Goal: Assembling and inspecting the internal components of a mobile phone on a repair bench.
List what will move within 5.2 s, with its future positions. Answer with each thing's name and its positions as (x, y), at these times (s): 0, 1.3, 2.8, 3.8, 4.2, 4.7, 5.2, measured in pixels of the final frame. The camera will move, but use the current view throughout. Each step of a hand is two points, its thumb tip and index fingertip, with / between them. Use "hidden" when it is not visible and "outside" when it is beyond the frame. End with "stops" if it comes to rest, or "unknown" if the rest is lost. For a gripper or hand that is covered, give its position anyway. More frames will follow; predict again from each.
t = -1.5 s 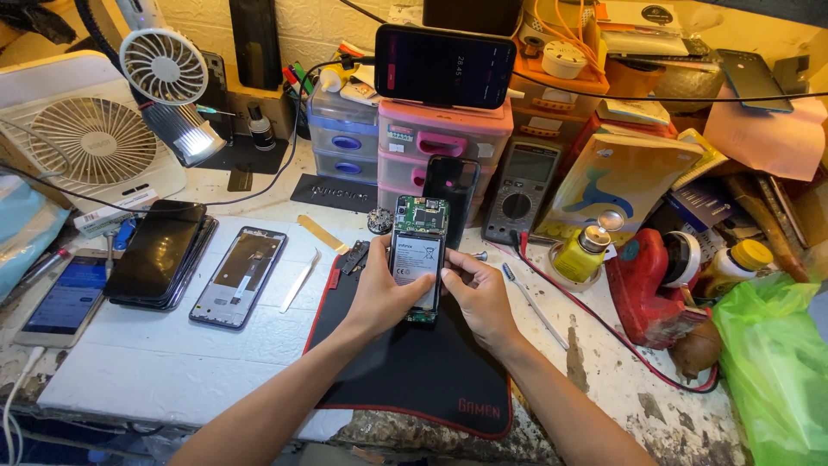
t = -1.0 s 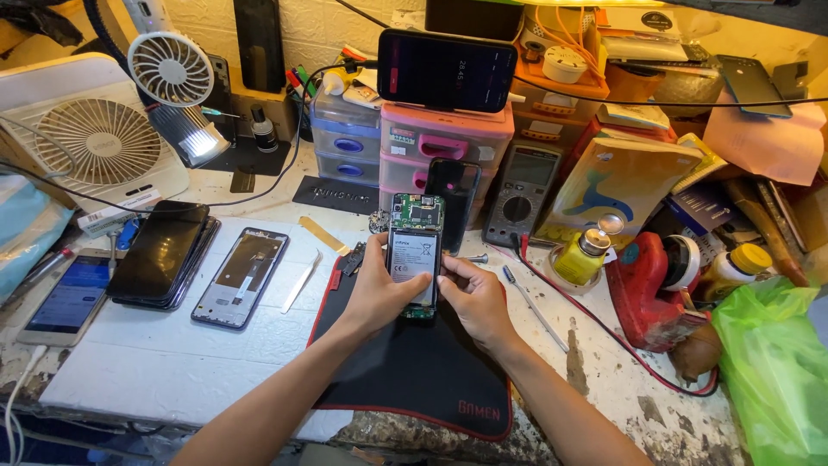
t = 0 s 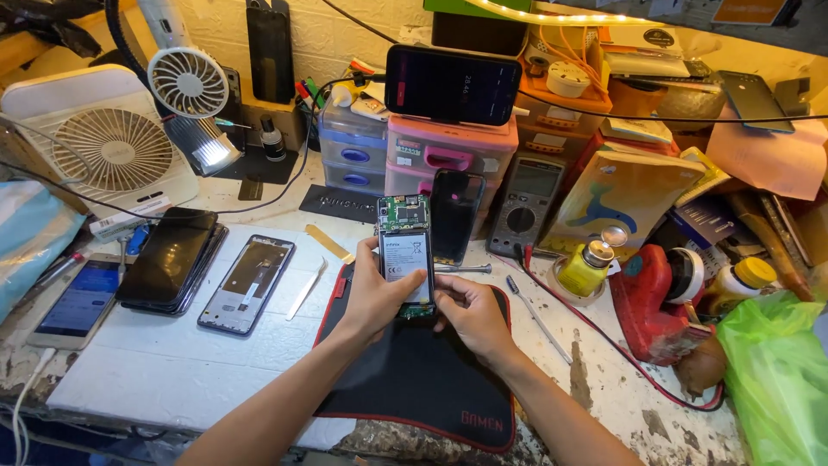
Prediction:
opened phone with exposed battery and circuit board: (406, 256) (437, 225) (443, 219) (455, 213) (448, 216) stops
left hand: (423, 274)/(389, 240) (435, 283)/(430, 286) (432, 279)/(426, 284) (421, 264)/(410, 244) (427, 270)/(418, 245) stops
right hand: (433, 295)/(428, 273) (460, 279)/(450, 260) (453, 280)/(452, 252) (461, 275)/(460, 250) (457, 277)/(456, 253) stops

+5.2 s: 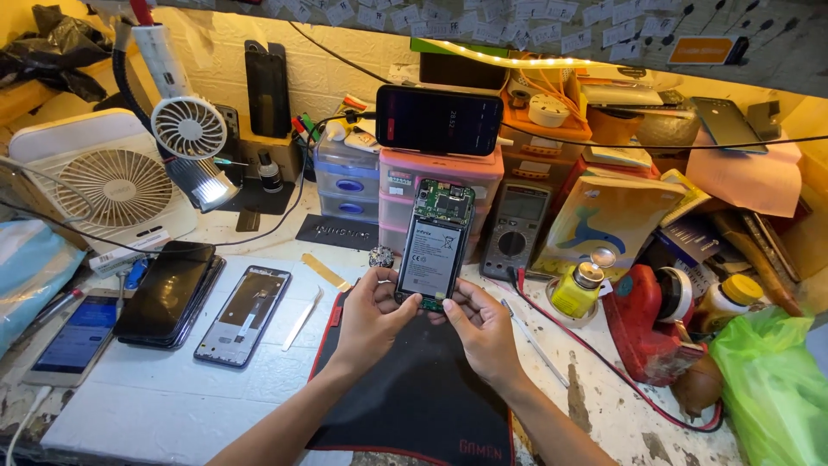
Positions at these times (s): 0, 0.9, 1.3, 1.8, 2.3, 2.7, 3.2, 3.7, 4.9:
opened phone with exposed battery and circuit board: (435, 245) (435, 247) (433, 246) (449, 250) (453, 253) (459, 262) (450, 262) (438, 261) (443, 262)
left hand: (420, 302)/(407, 275) (423, 300)/(412, 277) (420, 304)/(409, 277) (421, 307)/(412, 284) (427, 307)/(417, 284) (428, 312)/(417, 287) stops
right hand: (447, 303)/(444, 278) (447, 303)/(446, 279) (445, 305)/(443, 280) (438, 307)/(448, 286) (437, 307)/(452, 289) (439, 309)/(459, 291) (435, 308)/(456, 297) (434, 315)/(446, 295) (435, 316)/(448, 292)

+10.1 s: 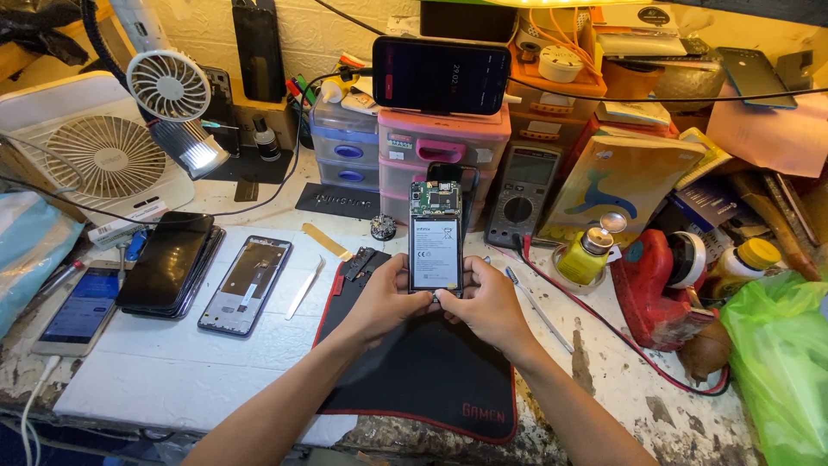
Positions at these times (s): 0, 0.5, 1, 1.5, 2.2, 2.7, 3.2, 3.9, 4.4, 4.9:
opened phone with exposed battery and circuit board: (436, 241) (434, 239) (435, 236) (458, 269) (427, 324) (431, 324) (423, 324) (444, 311) stops
curved metal tweezers: (303, 290) (303, 290) (303, 290) (303, 290) (303, 290) (355, 279) (411, 268) (444, 282) (438, 328) (437, 333)
left hand: (434, 295)/(433, 263) (431, 297)/(429, 258) (427, 295)/(431, 256) (417, 287)/(438, 272) (403, 292)/(415, 297) (317, 274)/(300, 268) (416, 284)/(410, 275) (428, 347)/(431, 284) (395, 313)/(402, 306) (402, 314)/(401, 312)
right hand: (431, 295)/(446, 275) (433, 293)/(449, 274) (434, 289)/(448, 271) (514, 248)/(484, 244) (436, 359)/(425, 296) (432, 355)/(435, 299) (414, 295)/(418, 265) (457, 290)/(442, 277) (438, 329)/(433, 326) (436, 335)/(427, 333)

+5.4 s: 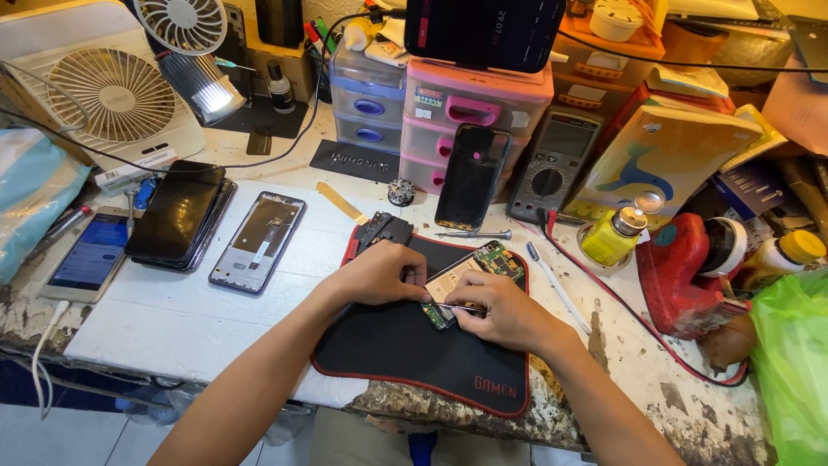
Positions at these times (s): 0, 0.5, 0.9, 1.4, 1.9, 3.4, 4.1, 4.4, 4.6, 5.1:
curved metal tweezers: (458, 307) (457, 306) (459, 306) (461, 308) (461, 308) (480, 308) (467, 314) (464, 310) stops
left hand: (424, 298)/(421, 290) (426, 300)/(420, 292) (426, 300)/(421, 292) (427, 302)/(421, 294) (425, 302)/(421, 295) (430, 304)/(421, 299) (418, 266)/(413, 262) (420, 271)/(416, 270) (423, 287)/(420, 283) (425, 302)/(420, 294)

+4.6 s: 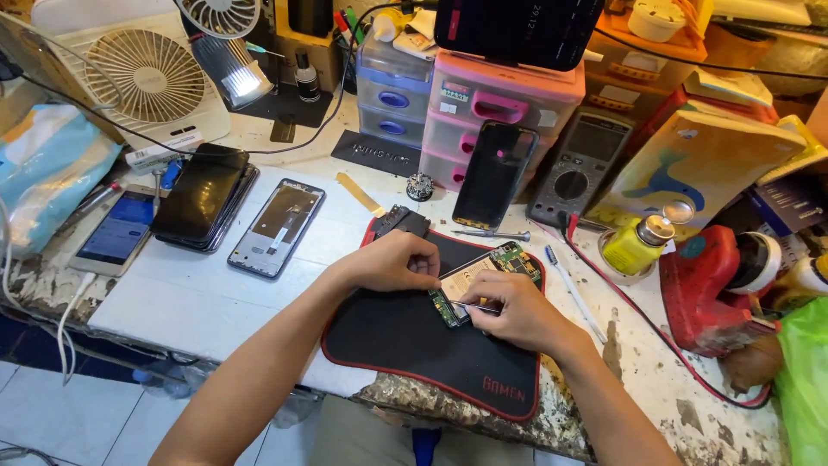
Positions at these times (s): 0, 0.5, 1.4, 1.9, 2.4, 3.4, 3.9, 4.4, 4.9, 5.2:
opened phone with exposed battery and circuit board: (483, 282) (484, 283) (485, 283) (484, 283) (483, 282) (482, 277) (478, 295) (486, 298) (502, 309) (512, 278)
curved metal tweezers: (476, 307) (474, 305) (472, 308) (474, 307) (473, 307) (477, 297) (475, 262) (372, 193) (418, 215) (443, 229)
left hand: (437, 283)/(435, 278) (439, 297)/(434, 290) (439, 297)/(437, 289) (439, 293)/(435, 288) (438, 297)/(433, 288) (448, 287)/(435, 285) (469, 276)/(468, 277) (371, 205)/(367, 204) (425, 223)/(430, 227) (455, 241)/(469, 240)
right hand: (468, 307)/(460, 309) (466, 307)/(460, 308) (465, 310)/(459, 309) (465, 307)/(460, 310) (464, 308)/(460, 310) (477, 305)/(472, 304) (470, 274)/(476, 252) (471, 326)/(462, 271) (467, 317)/(483, 265) (501, 251)/(513, 227)

